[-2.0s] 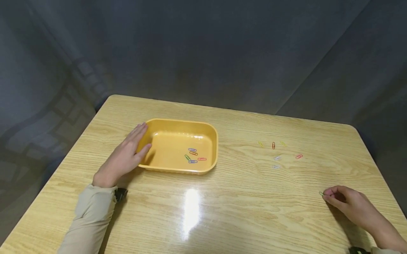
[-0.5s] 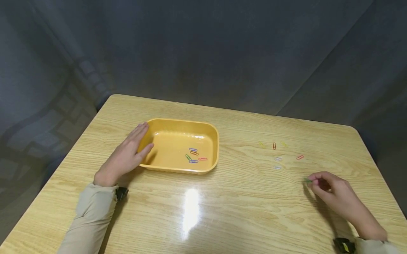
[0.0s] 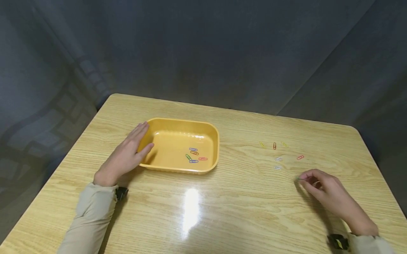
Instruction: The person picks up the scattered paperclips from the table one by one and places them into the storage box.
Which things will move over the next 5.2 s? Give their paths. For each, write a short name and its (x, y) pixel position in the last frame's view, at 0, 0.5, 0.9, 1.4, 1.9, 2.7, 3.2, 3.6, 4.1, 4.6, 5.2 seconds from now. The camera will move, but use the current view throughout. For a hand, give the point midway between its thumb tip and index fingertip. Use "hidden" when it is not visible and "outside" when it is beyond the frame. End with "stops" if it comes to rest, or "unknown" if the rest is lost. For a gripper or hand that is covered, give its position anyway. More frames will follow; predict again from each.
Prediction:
green paperclip: (299, 179) (285, 169) (273, 167) (259, 161) (247, 155) (225, 146) (209, 143) (200, 145) (192, 147) (190, 152) hidden
right hand: (305, 182) (293, 175) (278, 171) (263, 165) (252, 159) (228, 148) (213, 146) (203, 148) (196, 149) (193, 153) (193, 155)

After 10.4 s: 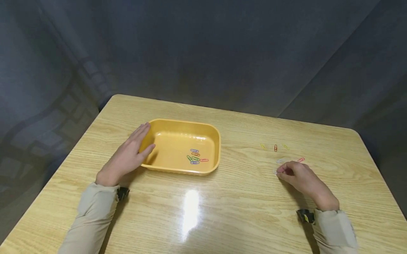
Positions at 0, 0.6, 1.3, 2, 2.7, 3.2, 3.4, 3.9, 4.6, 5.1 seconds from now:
white paperclip: (278, 173) (277, 174) (275, 174) (270, 166) (250, 155) (235, 150) (230, 148) (220, 144) (205, 148) (195, 150)
right hand: (282, 177) (280, 180) (279, 179) (275, 170) (254, 158) (239, 151) (233, 150) (223, 146) (207, 150) (198, 152)

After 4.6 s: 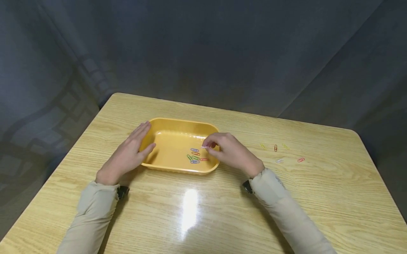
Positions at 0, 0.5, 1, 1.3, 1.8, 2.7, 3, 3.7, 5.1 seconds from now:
white paperclip: (205, 147) (195, 149) (191, 148) (189, 148) (187, 148) (189, 152) stops
right hand: (207, 149) (198, 152) (194, 151) (191, 149) (189, 149) (189, 150) (189, 148) (197, 144) (228, 150)

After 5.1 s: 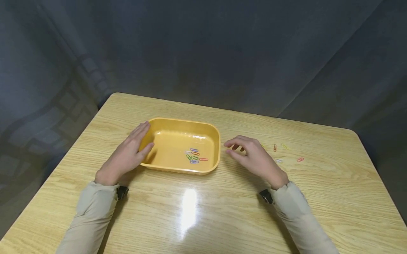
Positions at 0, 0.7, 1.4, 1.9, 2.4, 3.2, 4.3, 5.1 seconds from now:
right hand: (227, 150) (241, 152) (254, 154) (262, 158) (271, 160) (280, 163) stops

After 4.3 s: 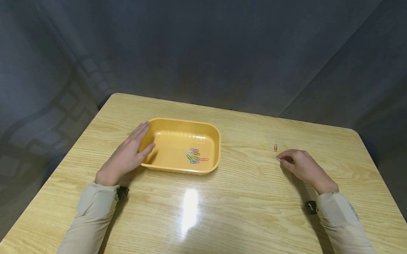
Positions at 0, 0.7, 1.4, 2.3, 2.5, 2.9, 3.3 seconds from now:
white paperclip: (279, 159) (278, 159) (271, 156) (250, 149) (245, 147) (237, 145) hidden
right hand: (283, 162) (282, 162) (275, 159) (252, 151) (247, 149) (238, 147) unknown

